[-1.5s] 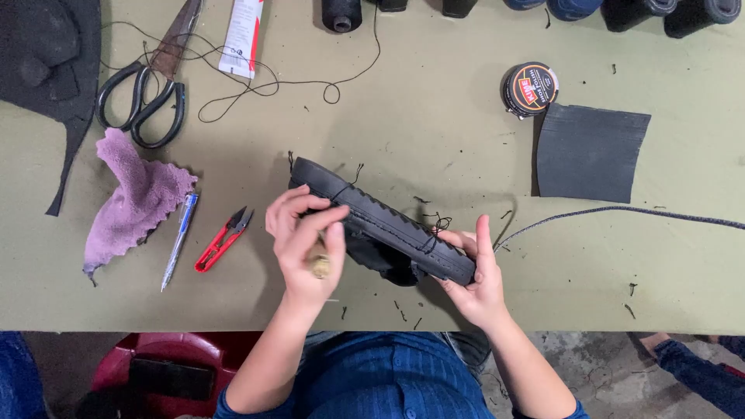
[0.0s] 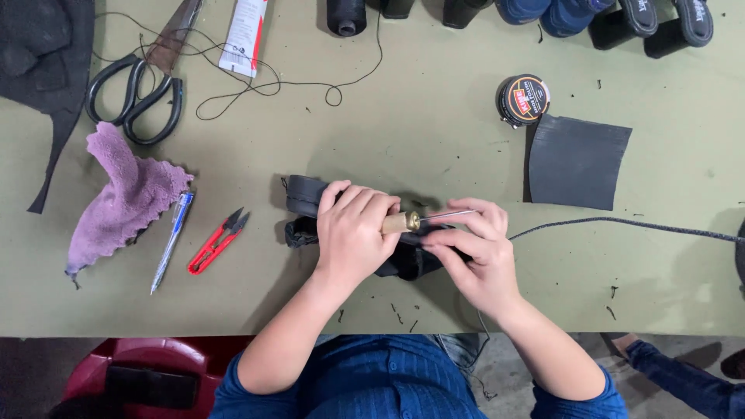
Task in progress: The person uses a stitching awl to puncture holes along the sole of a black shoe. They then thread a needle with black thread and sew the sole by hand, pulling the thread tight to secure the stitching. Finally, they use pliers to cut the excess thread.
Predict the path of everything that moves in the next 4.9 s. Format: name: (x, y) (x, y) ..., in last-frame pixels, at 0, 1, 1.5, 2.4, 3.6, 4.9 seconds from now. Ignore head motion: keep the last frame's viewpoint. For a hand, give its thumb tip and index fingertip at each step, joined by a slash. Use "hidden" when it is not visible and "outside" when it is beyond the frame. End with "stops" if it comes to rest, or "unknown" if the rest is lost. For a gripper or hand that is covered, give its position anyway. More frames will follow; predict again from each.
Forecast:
black platform sandal: (387, 230) (378, 227) (384, 228) (392, 240) stops
wooden-handled stitching awl: (412, 221) (413, 224) (376, 230) (394, 225) (394, 231) (396, 232)
left hand: (396, 204)/(395, 207) (390, 203)/(389, 208) (392, 245)/(368, 210) (398, 227)/(361, 210) (393, 240)/(365, 212) (399, 247)/(365, 215)
right hand: (427, 244)/(424, 244) (455, 238)/(454, 236) (428, 269)/(440, 272) (437, 276)/(452, 281) stops

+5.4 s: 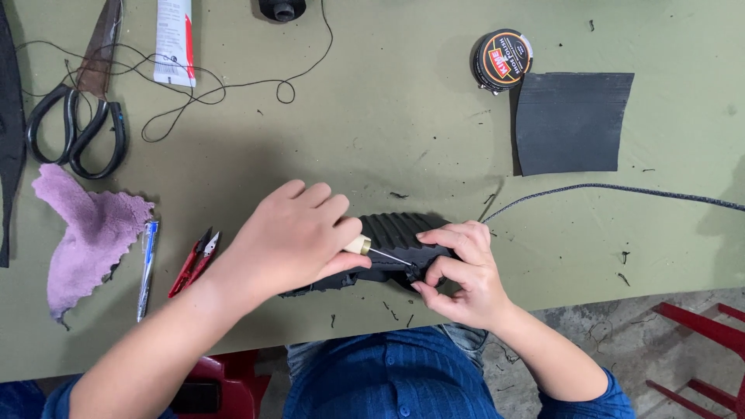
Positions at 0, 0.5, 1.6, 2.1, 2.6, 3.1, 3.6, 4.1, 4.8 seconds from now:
black platform sandal: (368, 254) (344, 253) (354, 262) (361, 263) (355, 265) (358, 268) (359, 267) (359, 268) (349, 269)
wooden-handled stitching awl: (364, 246) hidden (366, 225) (377, 235) (357, 223) (368, 223) (366, 181) (349, 204) (323, 195)
left hand: (369, 261)/(329, 238) (365, 280)/(356, 290) (353, 239)/(333, 214) (368, 215)/(354, 223) (367, 240)/(353, 221) (377, 234)/(363, 219) (375, 217)/(382, 198) (381, 222)/(379, 230) (366, 222)/(353, 222)
right hand: (416, 278)/(433, 287) (422, 277)/(435, 288) (427, 258)/(445, 271) (412, 259)/(441, 270) (409, 258)/(439, 261) (406, 262)/(431, 252) (409, 259)/(409, 242) (410, 251)/(409, 244) (401, 245)/(398, 248)

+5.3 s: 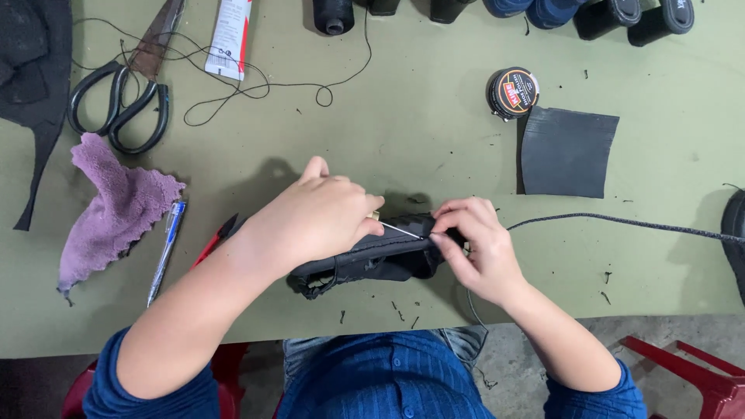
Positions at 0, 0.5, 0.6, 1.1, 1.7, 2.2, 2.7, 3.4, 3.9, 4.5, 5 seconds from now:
black platform sandal: (375, 254) (381, 257) (380, 256) (380, 253) (381, 251) (387, 249) (387, 241) (386, 238) (390, 239) (387, 239) (386, 244)
wooden-handled stitching awl: (374, 216) (391, 172) (383, 180) (389, 204) (394, 191) (379, 205) (398, 226) (405, 225) (405, 223) (391, 216) (400, 223)
left hand: (380, 227)/(361, 226) (400, 208)/(404, 189) (400, 208)/(396, 194) (397, 217)/(393, 200) (403, 202)/(396, 195) (396, 225)/(403, 188) (416, 233)/(416, 226) (421, 231)/(415, 230) (410, 230)/(400, 225) (408, 215)/(415, 198) (407, 236)/(404, 239)
right hand: (435, 233)/(437, 233) (436, 265)/(434, 205) (438, 258)/(433, 204) (435, 253)/(446, 190) (435, 253)/(448, 183) (433, 251)/(449, 177) (426, 245)/(453, 169) (423, 242)/(462, 166) (444, 243)/(466, 171) (449, 237)/(493, 166) (446, 245)/(506, 170)

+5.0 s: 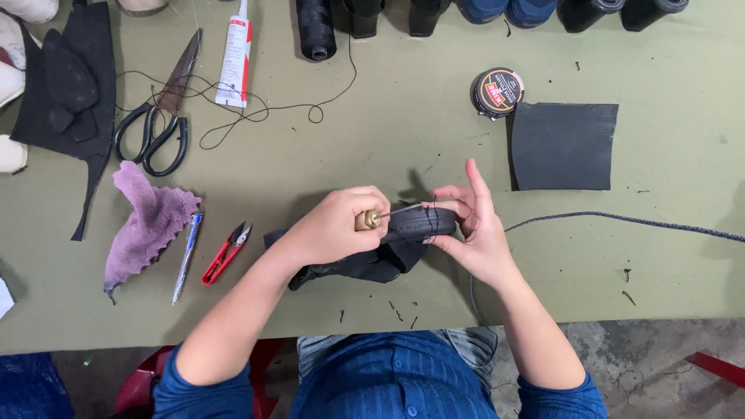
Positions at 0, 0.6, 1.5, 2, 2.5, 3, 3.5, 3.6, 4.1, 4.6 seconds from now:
black platform sandal: (367, 241) (364, 234) (373, 220) (372, 222) (376, 234) (376, 252) stops
wooden-handled stitching awl: (370, 219) (370, 190) (393, 158) (384, 156) (393, 189) (400, 213) (383, 217) (381, 216) (385, 226) (385, 219)
left hand: (378, 230)/(375, 233) (382, 205)/(387, 194) (400, 178)/(400, 171) (398, 176)/(397, 166) (399, 203)/(402, 188) (408, 230)/(396, 233) (392, 237)/(398, 237) (391, 235)/(397, 235) (393, 243)/(399, 243) (402, 240)/(401, 225)
right hand: (426, 240)/(475, 163) (448, 183)/(444, 196) (440, 186)/(443, 182) (439, 198)/(445, 187) (437, 237)/(460, 239) (431, 255)/(451, 266) (436, 250)/(453, 262) (436, 249)/(451, 261) (431, 248)/(448, 263) (432, 243)/(448, 259)

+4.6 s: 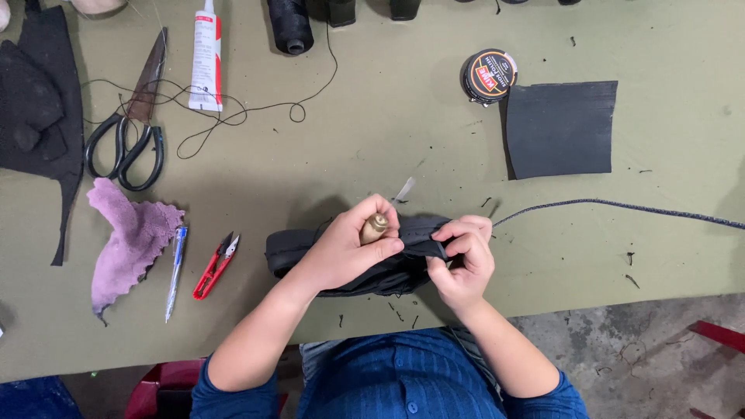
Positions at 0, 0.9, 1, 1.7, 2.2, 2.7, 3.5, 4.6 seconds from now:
black platform sandal: (365, 256) (359, 256) (358, 256) (359, 256) (363, 254) (359, 263) (352, 267) (365, 183)
wooden-handled stitching awl: (377, 225) (364, 223) (362, 225) (358, 234) (289, 205) (364, 236) (370, 213) (288, 141)
left hand: (396, 246)/(394, 229) (381, 246)/(382, 242) (376, 248)/(382, 247) (362, 253)/(375, 254) (319, 217)/(305, 223) (373, 244)/(378, 237) (387, 226)/(382, 225) (290, 171)/(284, 147)
right hand: (428, 245)/(446, 261) (425, 240)/(442, 256) (424, 241)/(441, 258) (422, 240)/(442, 256) (424, 244)/(443, 260) (421, 259)/(441, 273) (391, 241)/(387, 238) (425, 163)/(421, 168)

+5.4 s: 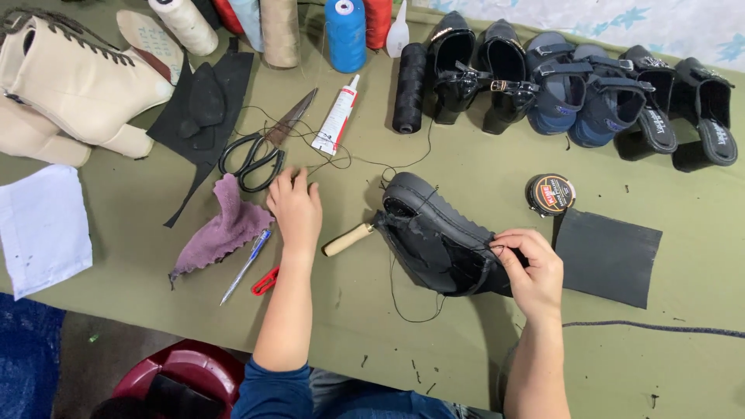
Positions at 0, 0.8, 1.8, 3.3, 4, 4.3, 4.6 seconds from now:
black platform sandal: (442, 239) (447, 243) (443, 245) (440, 248) (440, 248) (440, 248) (447, 254)
long black thread: (332, 159) hidden (439, 181) stops
right hand: (498, 243)/(493, 245) (502, 247)/(498, 250) (496, 252)/(492, 256) (581, 29)/(580, 36) (593, 146)/(599, 138) (562, 285)/(565, 268) (528, 297)/(515, 258)

